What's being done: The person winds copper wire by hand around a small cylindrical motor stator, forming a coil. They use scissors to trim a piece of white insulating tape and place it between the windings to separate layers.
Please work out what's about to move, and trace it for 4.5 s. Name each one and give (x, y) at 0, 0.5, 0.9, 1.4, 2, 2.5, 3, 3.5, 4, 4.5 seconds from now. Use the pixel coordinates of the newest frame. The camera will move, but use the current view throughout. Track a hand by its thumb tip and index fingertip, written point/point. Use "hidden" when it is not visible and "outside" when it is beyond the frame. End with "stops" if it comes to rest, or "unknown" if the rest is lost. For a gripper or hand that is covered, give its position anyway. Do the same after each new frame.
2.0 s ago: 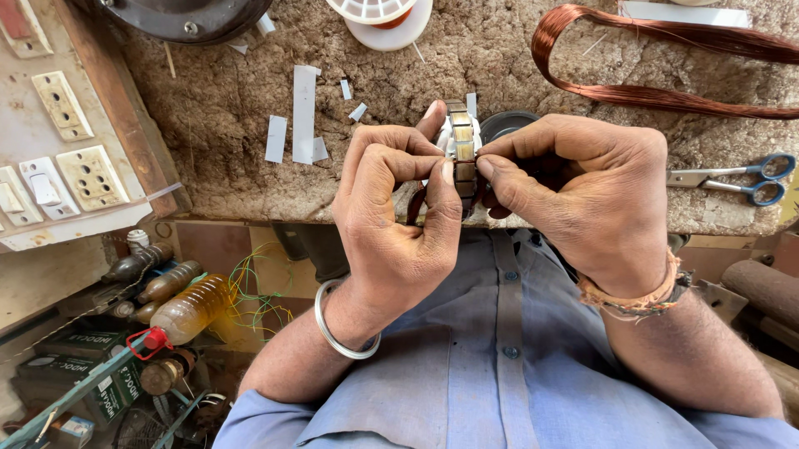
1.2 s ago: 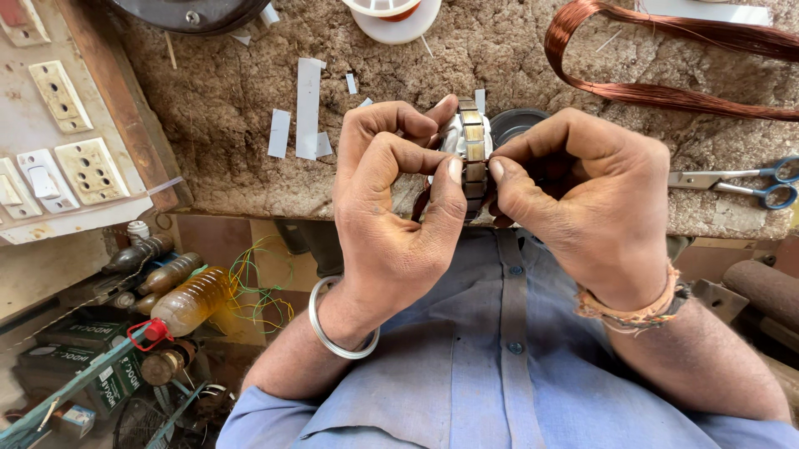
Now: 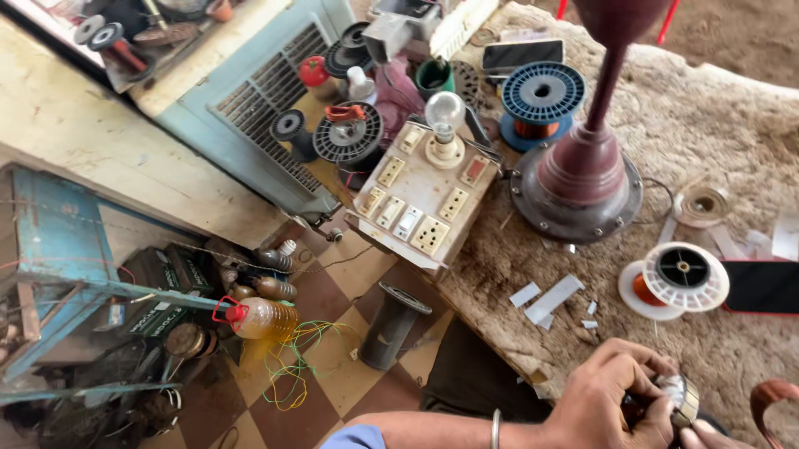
motor stator with copper windings: (675, 399) (668, 395) (678, 405) (671, 410) (662, 411) (667, 411) stops
left hand: (666, 407)/(643, 407) (660, 402)/(644, 397) (672, 412)/(659, 414) (624, 435)/(628, 416) outside/(622, 443) (655, 433)/(660, 397) (654, 436)/(657, 421) outside/(642, 448) outside/(651, 448) outside/(646, 448)
right hand: (672, 414)/(659, 389) (706, 429)/(655, 386) outside/(702, 445) outside/(687, 433) outside/(683, 431) outside/(690, 444) outside/(682, 438) outside/(691, 440) outside/(704, 414) (662, 438)/(662, 388)

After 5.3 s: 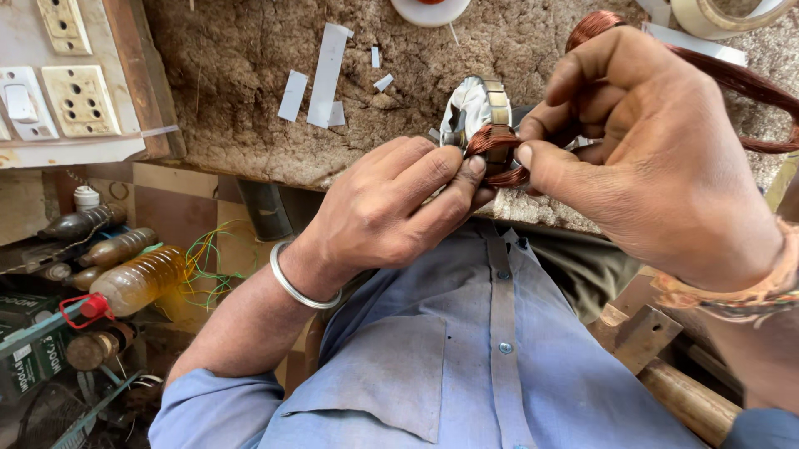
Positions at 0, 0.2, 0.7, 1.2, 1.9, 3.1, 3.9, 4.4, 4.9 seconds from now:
motor stator with copper windings: (483, 131) (480, 131) (484, 132) (485, 131) (480, 129) (497, 137) (513, 146) (500, 147) (501, 149)
left hand: (461, 188)/(471, 170) (459, 187)/(466, 174) (463, 189)/(483, 159) (454, 189)/(475, 155) (450, 197)/(460, 170) (457, 200)/(472, 163) (455, 177)/(486, 155) (436, 182)/(463, 171) (441, 167)/(455, 168)
right hand: (527, 158)/(548, 102) (524, 149)/(555, 101) (518, 152)/(542, 111) (519, 181)/(517, 153) (506, 197)/(507, 164) (511, 189)/(514, 162) (520, 199)/(519, 178) (511, 186)/(505, 166) (517, 182)/(506, 164)

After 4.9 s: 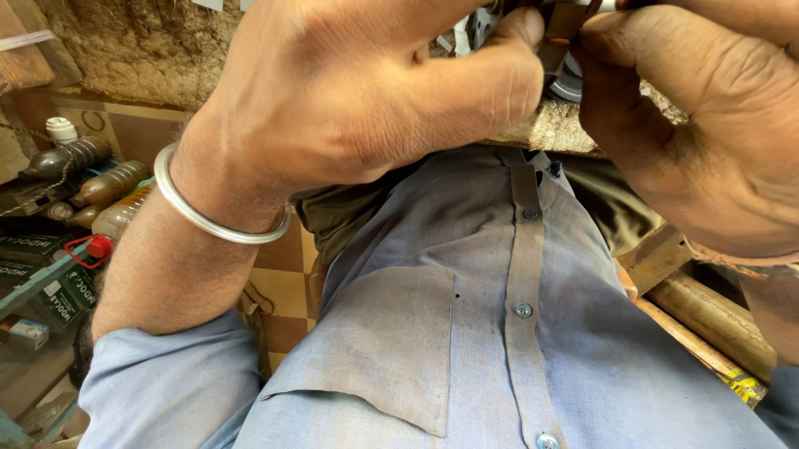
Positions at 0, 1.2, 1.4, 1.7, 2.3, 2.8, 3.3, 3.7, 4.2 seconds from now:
motor stator with copper windings: (556, 25) (537, 3) (536, 1) outside outside (549, 5) (543, 13) (542, 11) outside
left hand: (445, 68)/(470, 69) (539, 61)/outside (538, 56)/outside (526, 46)/outside (514, 45)/outside (541, 62)/outside (549, 65)/outside (549, 67)/outside (573, 19)/outside
right hand: (573, 88)/(561, 55) (590, 87)/(609, 53) (593, 85)/(617, 52) (584, 64)/(619, 30) (569, 48)/(607, 19) (578, 54)/(613, 22) (611, 66)/(685, 6) (607, 60)/outside (647, 47)/outside

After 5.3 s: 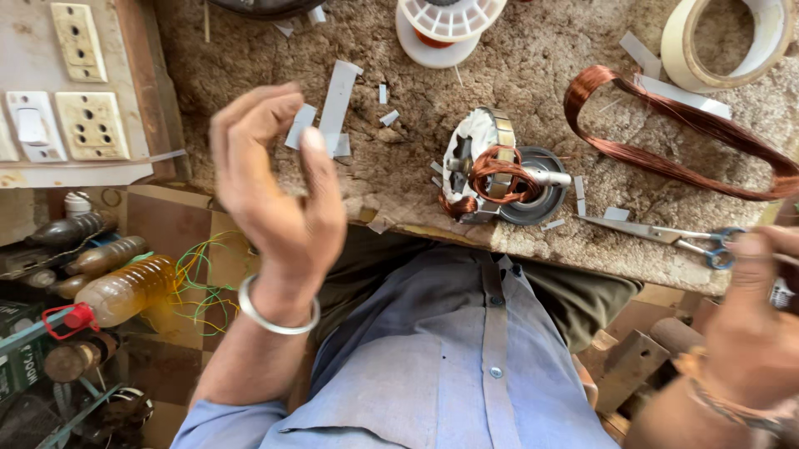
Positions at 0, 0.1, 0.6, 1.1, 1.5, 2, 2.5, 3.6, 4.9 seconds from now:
blue-handled scissors: (668, 236) (668, 236) (668, 236) (670, 240) (696, 264) (604, 371) (440, 282) (432, 279) (652, 238)
short white insulating strip: (301, 126) (301, 126) (290, 115) (321, 139) (325, 150) (361, 176) (363, 191) (368, 191) (450, 272)
left hand: (324, 134)/(303, 106) (296, 131)/(276, 113) (283, 133)/(280, 115) (321, 149)/(310, 139) (320, 162)/(313, 166) (335, 185)/(348, 194) (336, 199)/(345, 207) (345, 195)/(350, 204) (434, 280)/(437, 280)
right hand: (739, 246)/(746, 236) (764, 245)/(764, 230) (760, 263)/(767, 243) (741, 266)/(751, 245) (765, 308)/(776, 292) (595, 433)/(586, 395) (452, 346)/(465, 340) (436, 328)/(453, 327) (726, 292)/(722, 271)

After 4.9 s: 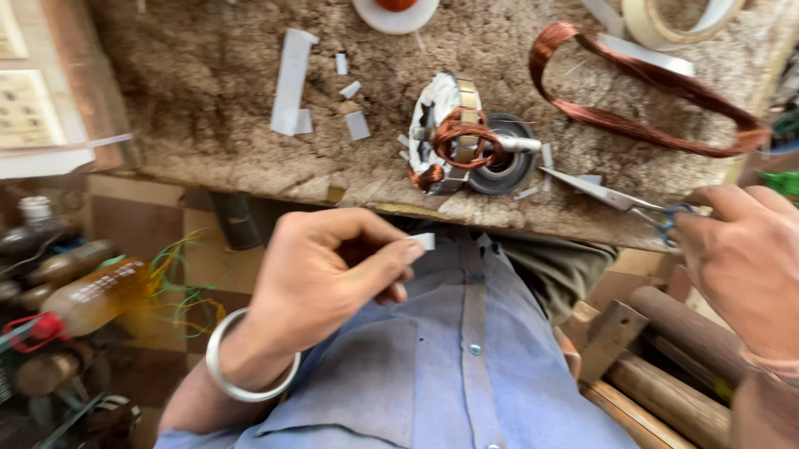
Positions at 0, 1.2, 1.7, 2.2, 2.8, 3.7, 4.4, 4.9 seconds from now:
short white insulating strip: (422, 242) (513, 285) (496, 310) (476, 214) hidden hidden hidden hidden
left hand: (406, 249)/(410, 250) (502, 299)/(507, 277) (492, 310)/(491, 293) (423, 177)/(445, 147) (421, 161)/(447, 139) (418, 170)/(436, 151) (431, 162)/(439, 147) (416, 164)/(430, 153)
right hand: (691, 247)/(687, 228) (514, 287)/(532, 272) (495, 307)/(500, 288) (501, 214)/(501, 204) (498, 327)/(493, 319) (480, 166)/(477, 148) (476, 174)/(487, 149) (479, 174)/(489, 150)

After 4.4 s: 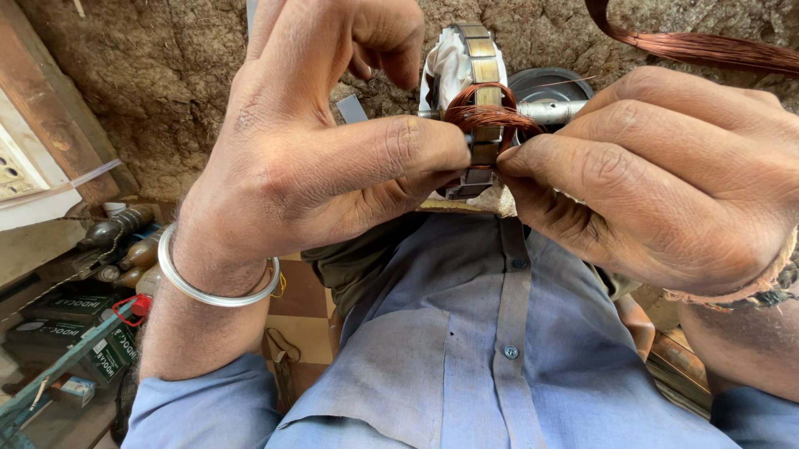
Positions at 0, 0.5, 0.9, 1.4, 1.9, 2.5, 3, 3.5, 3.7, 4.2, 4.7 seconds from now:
motor stator with copper windings: (474, 110) (474, 109) (483, 125) (482, 125) (483, 116) (476, 126) (478, 121) (477, 122) (485, 118) (474, 122) (477, 119)
left hand: (437, 176)/(443, 160) (416, 183)/(430, 171) (454, 151)/(447, 158) (464, 180)/(477, 160) (475, 164)/(488, 151) (484, 182)/(489, 168) (475, 182)/(483, 163) (486, 182)/(491, 164) (485, 182)/(491, 161) (498, 188)/(512, 172) (496, 175)/(508, 166)
right hand: (507, 177)/(520, 145) (514, 171)/(524, 142) (517, 170)/(503, 149) (518, 189)/(543, 148) (550, 366)/(549, 350) (559, 161)/(554, 159) (539, 145)/(519, 140) (558, 160)/(522, 148) (560, 327)/(530, 296) (624, 434)/(621, 406) (634, 404)/(640, 378)

